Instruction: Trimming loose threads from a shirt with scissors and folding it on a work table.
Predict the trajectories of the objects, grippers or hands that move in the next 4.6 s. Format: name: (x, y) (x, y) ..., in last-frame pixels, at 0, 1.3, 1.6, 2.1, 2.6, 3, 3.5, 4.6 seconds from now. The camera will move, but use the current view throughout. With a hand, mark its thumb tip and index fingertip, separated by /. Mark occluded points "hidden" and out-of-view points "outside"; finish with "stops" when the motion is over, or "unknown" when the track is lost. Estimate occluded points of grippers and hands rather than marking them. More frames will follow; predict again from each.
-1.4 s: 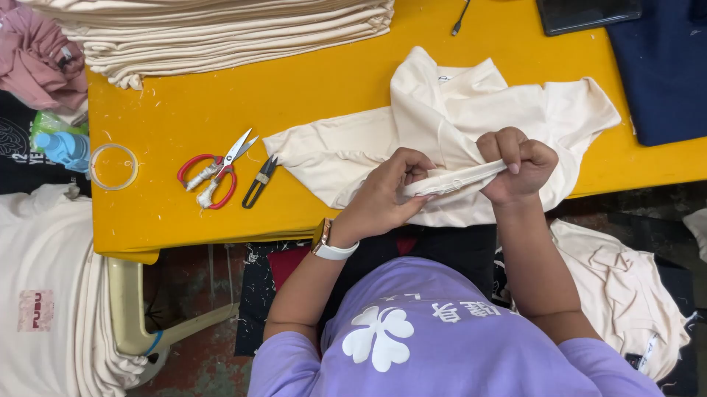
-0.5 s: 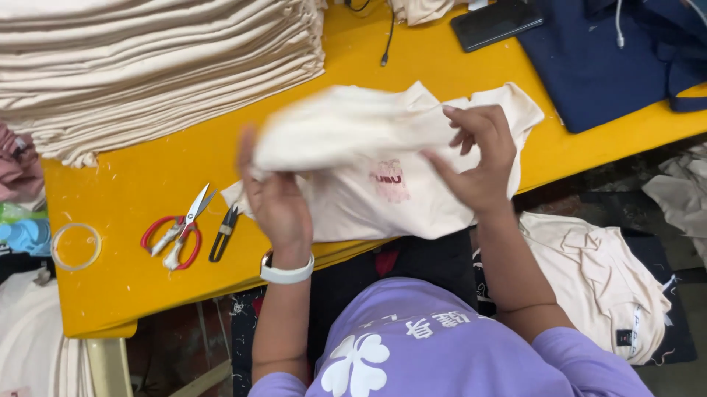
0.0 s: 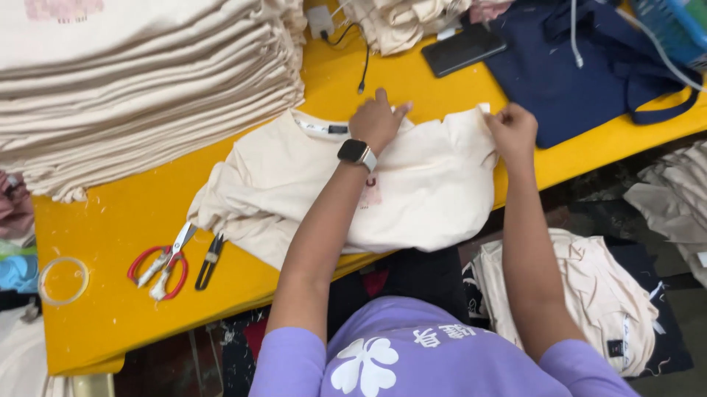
cream FUBU T-shirt: (370, 182) (360, 174) (347, 172) (318, 184) (329, 176) (333, 177) (326, 180) (324, 192)
left hand: (408, 106)/(385, 98) (451, 151)/(420, 109) (409, 129)/(410, 119) (379, 171)/(353, 149) (352, 202)/(346, 176) (353, 216)/(345, 205) (310, 205)/(310, 176) (289, 221)/(314, 210)
right hand: (492, 116)/(497, 120) (513, 89)/(510, 81) (467, 95)/(457, 76) (429, 141)/(412, 126) (412, 177)/(412, 163) (448, 191)/(454, 188) (459, 182)/(444, 172) (482, 199)/(458, 223)

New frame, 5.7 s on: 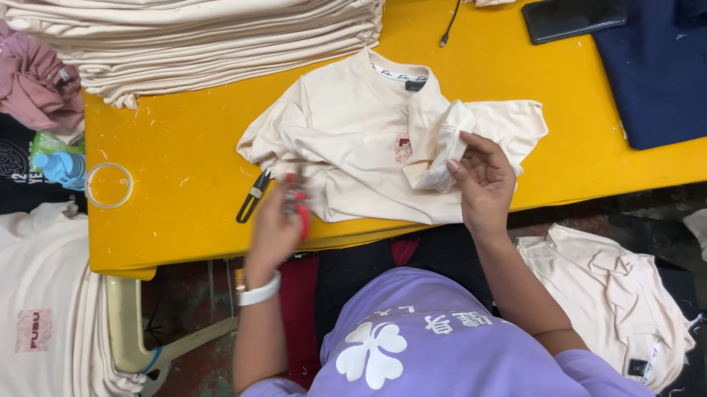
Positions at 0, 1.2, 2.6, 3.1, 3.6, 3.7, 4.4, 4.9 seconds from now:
red-handled scissors: (297, 198) (427, 201) (418, 197) (418, 213) (430, 204) (430, 204) (419, 200) (412, 167)
left hand: (306, 210)/(301, 182) (417, 233)/(418, 206) (418, 223)/(418, 201) (408, 239)/(410, 221) (420, 233)/(420, 213) (419, 232)/(422, 211) (408, 225)/(413, 204) (435, 176)/(421, 164)
right hand: (448, 161)/(464, 135) (453, 183)/(479, 150) (462, 183)/(482, 153) (460, 177)/(492, 140) (456, 180)/(491, 142) (456, 180)/(492, 142) (449, 182)/(493, 138) (454, 188)/(500, 126)

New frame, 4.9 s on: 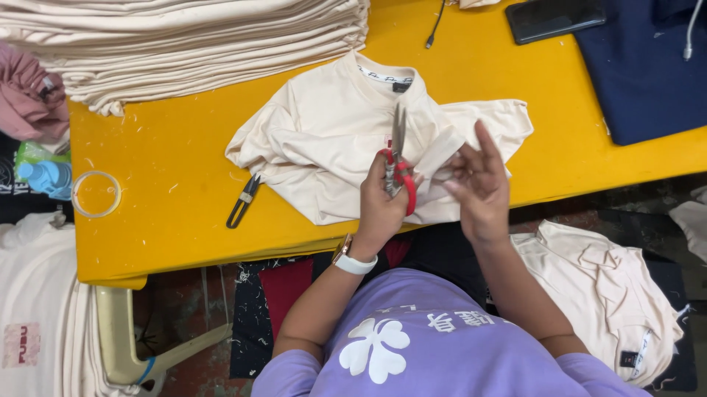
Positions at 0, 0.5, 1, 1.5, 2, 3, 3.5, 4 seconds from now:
red-handled scissors: (398, 165) (397, 179) (403, 193) (399, 173) (385, 203) (395, 217) (408, 213) (412, 211)
left hand: (422, 175)/(407, 163) (419, 189)/(407, 178) (410, 208)/(404, 192) (426, 181)/(408, 170) (408, 217)/(394, 204) (395, 241)/(389, 224) (403, 238)/(400, 218) (407, 237)/(405, 215)
right hand: (441, 186)/(484, 124) (479, 163)/(509, 110) (456, 162)/(482, 119) (431, 194)/(464, 136) (481, 177)/(500, 113) (433, 182)/(443, 144) (433, 185)/(459, 147) (434, 187)/(464, 149)

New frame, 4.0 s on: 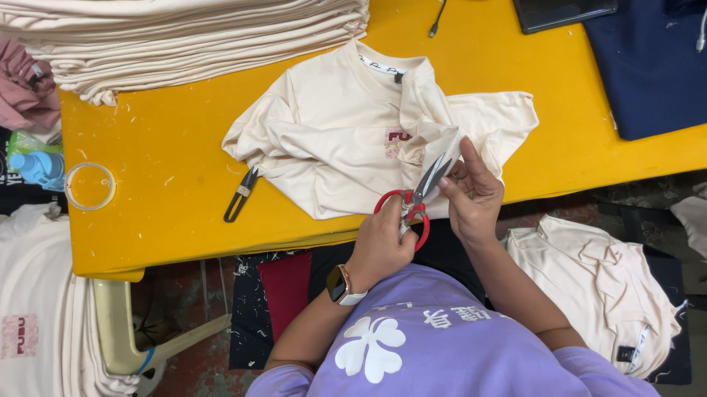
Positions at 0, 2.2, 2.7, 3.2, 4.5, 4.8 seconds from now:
cream FUBU T-shirt: (376, 132) (408, 136) (454, 116) (446, 151) (432, 96) (430, 96)
red-handled scissors: (413, 205) (151, 157) (158, 152) stops
left hand: (408, 232)/(406, 209) (197, 158)/(196, 164) (224, 89)/(192, 76) (81, 35)/outside (341, 167)/(344, 140) (256, 184)/(236, 178)
right hand: (436, 181)/(467, 142) (620, 120)/(598, 149) unknown

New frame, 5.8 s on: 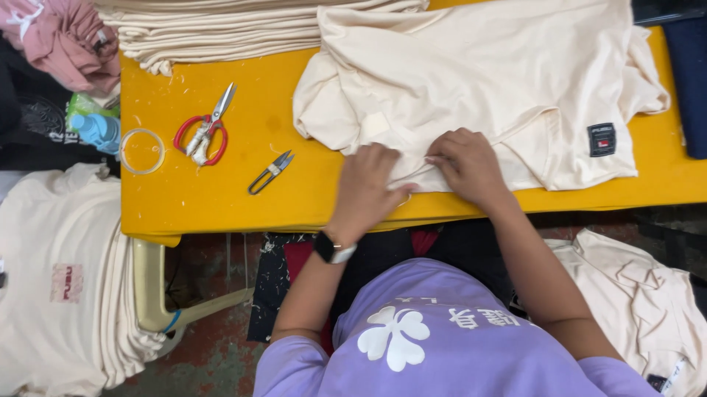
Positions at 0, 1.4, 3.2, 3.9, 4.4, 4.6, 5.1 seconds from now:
cream FUBU T-shirt: (481, 97) (474, 100) (481, 113) stops
left hand: (404, 184)/(391, 155) (237, 133)/(246, 115) (330, 179)/(303, 143) (271, 152)/(252, 125) (274, 147)/(257, 121) (275, 146)/(257, 120) (255, 138)/(238, 115)
right hand: (427, 162)/(429, 158) (689, 168)/(675, 147) outside/(706, 156) outside/(702, 194) outside/(698, 193) stops

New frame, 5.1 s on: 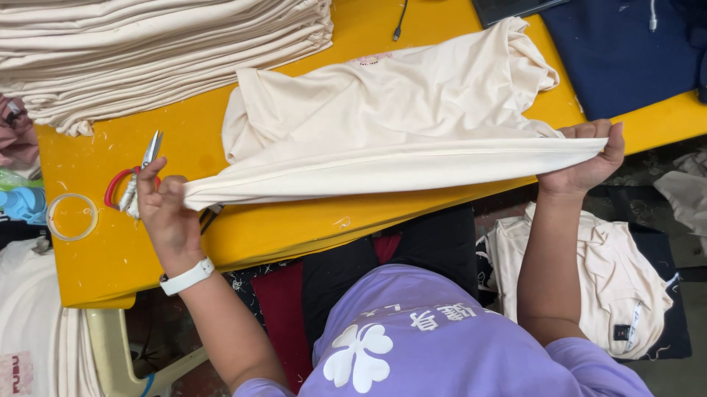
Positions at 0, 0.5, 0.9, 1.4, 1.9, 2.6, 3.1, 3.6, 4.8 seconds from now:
red-handled scissors: (136, 179) (136, 179) (145, 184) (290, 202) (366, 199) (335, 194) (339, 215) (334, 202) (363, 219)
left hand: (183, 181)/(162, 162) (145, 141)/(138, 127) (148, 201)/(134, 196) (299, 211)/(289, 196) (378, 206)/(360, 196) (364, 197)/(342, 189) (337, 232)/(335, 207) (363, 207)/(346, 192) (362, 244)/(360, 222)
right hand: (618, 126)/(598, 152) (575, 175)/(565, 115) (394, 210)/(412, 145) (390, 202)/(389, 179) (392, 203)/(397, 179) (389, 201)/(395, 172) (389, 196)/(398, 164) (388, 196)/(395, 164) (393, 197)/(403, 167)

